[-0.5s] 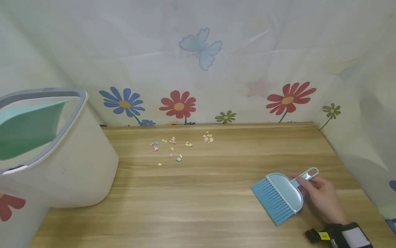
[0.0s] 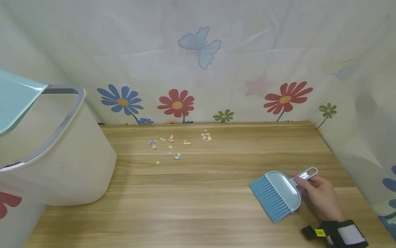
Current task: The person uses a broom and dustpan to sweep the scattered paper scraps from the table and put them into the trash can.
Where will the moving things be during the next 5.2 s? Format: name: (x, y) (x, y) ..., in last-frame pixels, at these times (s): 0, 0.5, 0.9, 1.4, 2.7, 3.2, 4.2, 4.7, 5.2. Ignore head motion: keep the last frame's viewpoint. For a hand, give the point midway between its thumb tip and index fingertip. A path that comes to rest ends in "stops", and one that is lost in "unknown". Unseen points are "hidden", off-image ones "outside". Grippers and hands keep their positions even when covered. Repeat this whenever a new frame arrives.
light blue dustpan: hidden (109, 133) (169, 165) (194, 186) (197, 177) stops
small light blue hand broom: (280, 194) (270, 191) (247, 151) (217, 133) (213, 141) (223, 148) (215, 155) (213, 127) (212, 140)
bunch of pastel paper scraps: (206, 136) (206, 136) (206, 136) (206, 136) (210, 149) (210, 162) (195, 178) (191, 182) (190, 183)
right hand: (293, 174) (283, 169) (258, 146) (227, 136) (218, 141) (227, 139) (218, 138) (217, 128) (224, 141)

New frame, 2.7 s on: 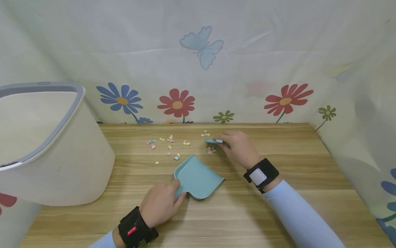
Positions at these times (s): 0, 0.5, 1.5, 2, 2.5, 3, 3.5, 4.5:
light blue dustpan: (197, 178) (196, 178) (196, 178) (196, 178) (196, 177) (196, 178) (194, 180) (188, 169)
small light blue hand broom: (213, 142) (224, 149) (216, 156) (213, 128) (212, 141) (227, 149) (214, 154) (249, 179)
bunch of pastel paper scraps: (211, 150) (211, 162) (196, 179) (191, 183) (191, 184) (191, 184) (189, 187) (182, 177)
left hand: (185, 192) (185, 191) (185, 191) (185, 192) (184, 192) (185, 192) (183, 193) (176, 182)
right hand: (218, 141) (228, 140) (219, 139) (218, 128) (225, 141) (231, 141) (217, 154) (260, 162)

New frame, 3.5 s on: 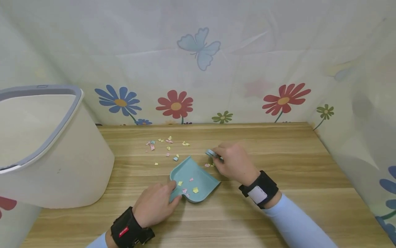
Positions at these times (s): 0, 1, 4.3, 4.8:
light blue dustpan: (193, 180) (187, 170) hidden (167, 202)
small light blue hand broom: (212, 154) (247, 179) (251, 193) (203, 153)
bunch of pastel paper scraps: (188, 187) (180, 177) hidden hidden
left hand: (182, 193) (175, 183) unknown
right hand: (215, 154) (258, 162) (267, 172) (220, 144)

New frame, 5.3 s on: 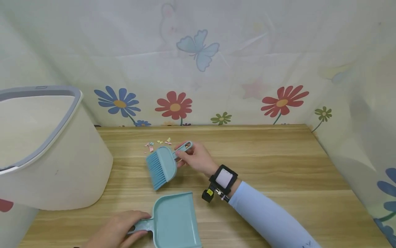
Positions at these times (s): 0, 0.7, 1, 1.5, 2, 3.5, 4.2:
light blue dustpan: (175, 222) (175, 220) (180, 211) (185, 186) (187, 177) (193, 177) (193, 177)
small light blue hand broom: (165, 164) (193, 149) (212, 146) (217, 125) (209, 142) (206, 150) (225, 162)
bunch of pastel paper scraps: (173, 156) (173, 156) (173, 156) (173, 156) (204, 152) (205, 162) (192, 179)
left hand: (155, 221) (158, 218) (163, 208) (170, 191) (176, 188) (180, 190) (181, 185)
right hand: (180, 150) (207, 137) (226, 135) (227, 123) (220, 146) (211, 151) (229, 146)

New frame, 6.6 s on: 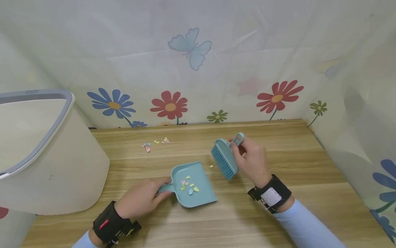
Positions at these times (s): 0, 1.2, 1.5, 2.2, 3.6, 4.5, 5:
light blue dustpan: (192, 185) (184, 171) (182, 171) (165, 166) hidden hidden hidden
small light blue hand broom: (225, 157) (229, 176) (232, 173) (239, 175) (268, 190) stops
bunch of pastel paper scraps: (189, 186) (184, 172) (181, 172) (164, 168) hidden hidden hidden
left hand: (177, 185) (171, 176) (168, 177) (149, 176) unknown
right hand: (233, 143) (235, 154) (240, 152) (246, 156) (283, 169) stops

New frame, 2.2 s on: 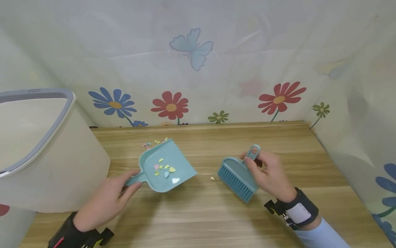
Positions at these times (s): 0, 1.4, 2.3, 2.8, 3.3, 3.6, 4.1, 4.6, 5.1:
light blue dustpan: (165, 166) hidden hidden hidden hidden (126, 156) (172, 202) (179, 205) (178, 204)
small light blue hand broom: (239, 177) (268, 193) (268, 193) (266, 194) (250, 168) (225, 147) (180, 136) (148, 145) (177, 139)
right hand: (246, 158) (284, 171) (284, 172) (282, 172) (270, 155) (247, 137) (198, 127) (165, 134) (194, 132)

